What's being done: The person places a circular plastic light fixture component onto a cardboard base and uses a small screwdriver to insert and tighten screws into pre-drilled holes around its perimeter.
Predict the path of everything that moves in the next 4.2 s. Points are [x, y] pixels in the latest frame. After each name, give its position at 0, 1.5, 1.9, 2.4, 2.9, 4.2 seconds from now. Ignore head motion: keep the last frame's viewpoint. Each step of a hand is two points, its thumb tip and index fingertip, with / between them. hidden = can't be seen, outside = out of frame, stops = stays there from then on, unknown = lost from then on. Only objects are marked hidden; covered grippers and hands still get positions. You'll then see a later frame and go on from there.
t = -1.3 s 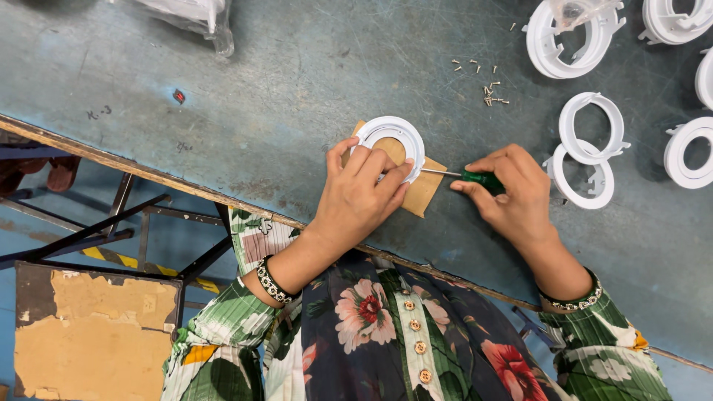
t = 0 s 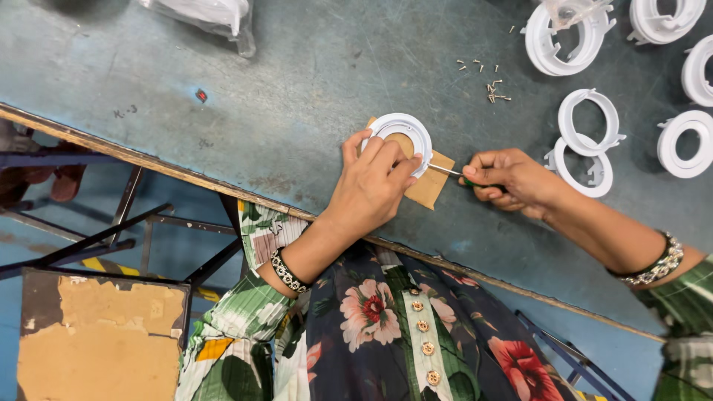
white circular plastic light fixture: [397, 148] [409, 159] [398, 146] [407, 143] [406, 146] [402, 146]
left hand: [413, 181]/[419, 160] [376, 171]/[385, 154] [414, 176]/[415, 150] [421, 169]/[420, 148] [419, 173]/[421, 150] [423, 175]/[418, 163]
right hand: [469, 171]/[471, 184] [474, 189]/[477, 181] [468, 189]/[472, 170] [463, 193]/[467, 175] [463, 195]/[467, 177] [454, 203]/[451, 191]

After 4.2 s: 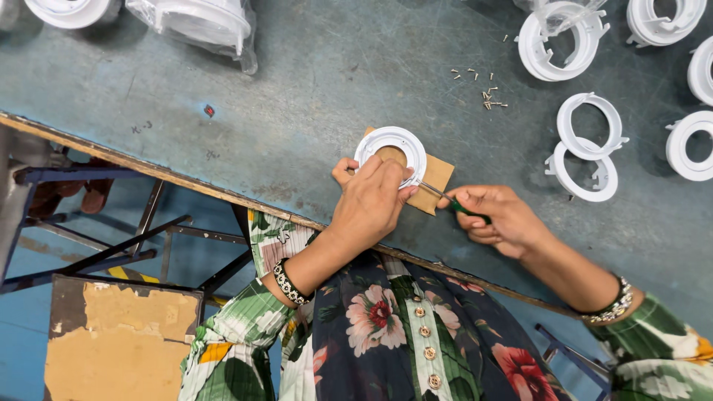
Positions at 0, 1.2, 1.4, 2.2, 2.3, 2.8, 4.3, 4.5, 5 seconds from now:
right hand: [446, 213]/[444, 203] [452, 209]/[451, 192] [457, 193]/[445, 195] [441, 200]/[420, 204] [441, 198]/[421, 202] [449, 207]/[458, 190] [452, 194]/[464, 189] [451, 199]/[457, 187] [444, 200]/[450, 184]

